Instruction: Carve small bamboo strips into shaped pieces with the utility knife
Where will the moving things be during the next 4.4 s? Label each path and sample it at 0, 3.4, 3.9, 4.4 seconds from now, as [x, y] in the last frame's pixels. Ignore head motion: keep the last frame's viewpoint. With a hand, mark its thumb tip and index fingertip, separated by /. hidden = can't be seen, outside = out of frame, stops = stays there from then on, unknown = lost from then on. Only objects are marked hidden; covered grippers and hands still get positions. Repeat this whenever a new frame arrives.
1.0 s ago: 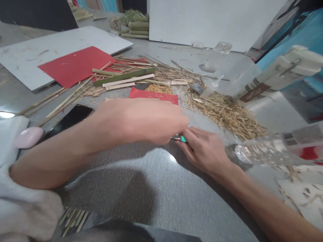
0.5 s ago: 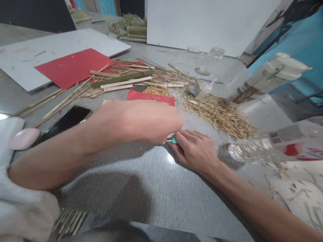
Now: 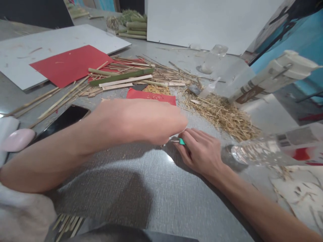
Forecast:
green and black utility knife: [182, 141] [178, 143] [182, 151] [199, 145]
right hand: [175, 140]/[180, 145] [170, 149]/[171, 137] [176, 157]/[172, 147] [187, 145]/[187, 147]

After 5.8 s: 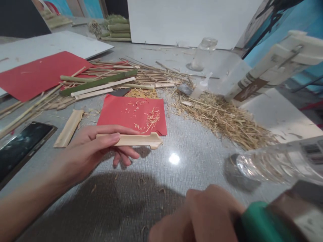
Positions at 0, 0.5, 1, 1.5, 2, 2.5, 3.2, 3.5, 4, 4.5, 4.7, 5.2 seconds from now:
green and black utility knife: hidden hidden hidden [191, 169] [199, 154] [164, 165] [162, 168] [162, 168] [160, 170] [156, 168] [153, 168] [145, 154]
carved bamboo strip with pointed tip: [130, 140] [130, 141] [137, 138] [151, 181] [131, 171] [132, 164] [130, 165] [128, 164] [128, 164] [126, 164] [123, 163] [115, 152]
left hand: [125, 135]/[137, 137] [127, 137]/[139, 140] [125, 133]/[143, 134] [162, 192]/[166, 186] [143, 158]/[145, 151] [150, 171]/[153, 156] [154, 168]/[148, 176] [152, 164]/[141, 182] [149, 165]/[136, 193] [146, 163]/[131, 197] [144, 159]/[129, 196] [135, 146]/[125, 176]

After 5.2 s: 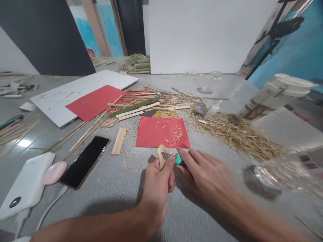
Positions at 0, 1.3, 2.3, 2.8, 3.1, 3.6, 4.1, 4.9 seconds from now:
green and black utility knife: [181, 161] [176, 156] [190, 160] [189, 162] [189, 163] [185, 164] [189, 162] [186, 164]
carved bamboo strip with pointed tip: [161, 158] [157, 155] [166, 162] [166, 164] stops
left hand: [176, 154]/[168, 175] [172, 152]/[166, 178] [182, 163]/[174, 167] [185, 166]/[172, 175] [187, 165]/[181, 173] [181, 160]/[169, 176] stops
right hand: [178, 165]/[178, 152] [175, 156]/[176, 145] [188, 163]/[183, 152] [187, 166]/[182, 153] [186, 167]/[182, 154] [182, 167]/[180, 154] [185, 164]/[180, 151] [184, 167]/[180, 155]

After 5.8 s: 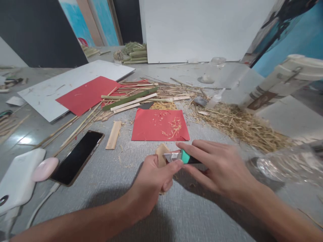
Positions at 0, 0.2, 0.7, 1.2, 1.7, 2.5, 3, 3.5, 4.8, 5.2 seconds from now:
left hand: [185, 159]/[168, 175] [184, 159]/[167, 178] [176, 151]/[166, 173] [182, 157]/[170, 175] [177, 153]/[165, 174] [179, 157]/[164, 176] [175, 152]/[163, 174] [180, 157]/[169, 171] [177, 156]/[165, 175] [180, 157]/[169, 174]
right hand: [184, 162]/[178, 147] [184, 163]/[179, 148] [178, 161]/[178, 148] [183, 162]/[179, 147] [177, 162]/[177, 149] [182, 162]/[178, 148] [175, 164]/[175, 149] [184, 159]/[180, 145] [178, 164]/[177, 151] [182, 161]/[178, 148]

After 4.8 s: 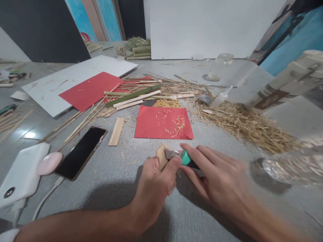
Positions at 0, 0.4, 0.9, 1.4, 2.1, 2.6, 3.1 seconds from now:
green and black utility knife: [188, 160] [191, 157] [189, 159] [206, 143] [203, 145] [190, 157] [187, 158]
carved bamboo strip with pointed tip: [161, 158] [163, 158] [162, 157] [159, 148] [164, 150] [166, 155] [162, 155]
left hand: [182, 154]/[168, 173] [184, 155]/[173, 172] [182, 155]/[168, 173] [172, 143]/[184, 158] [174, 149]/[181, 157] [183, 156]/[172, 174] [178, 152]/[166, 171]
right hand: [183, 163]/[182, 149] [187, 159]/[183, 146] [184, 162]/[182, 148] [194, 144]/[192, 140] [193, 146]/[189, 143] [186, 161]/[181, 148] [181, 161]/[181, 148]

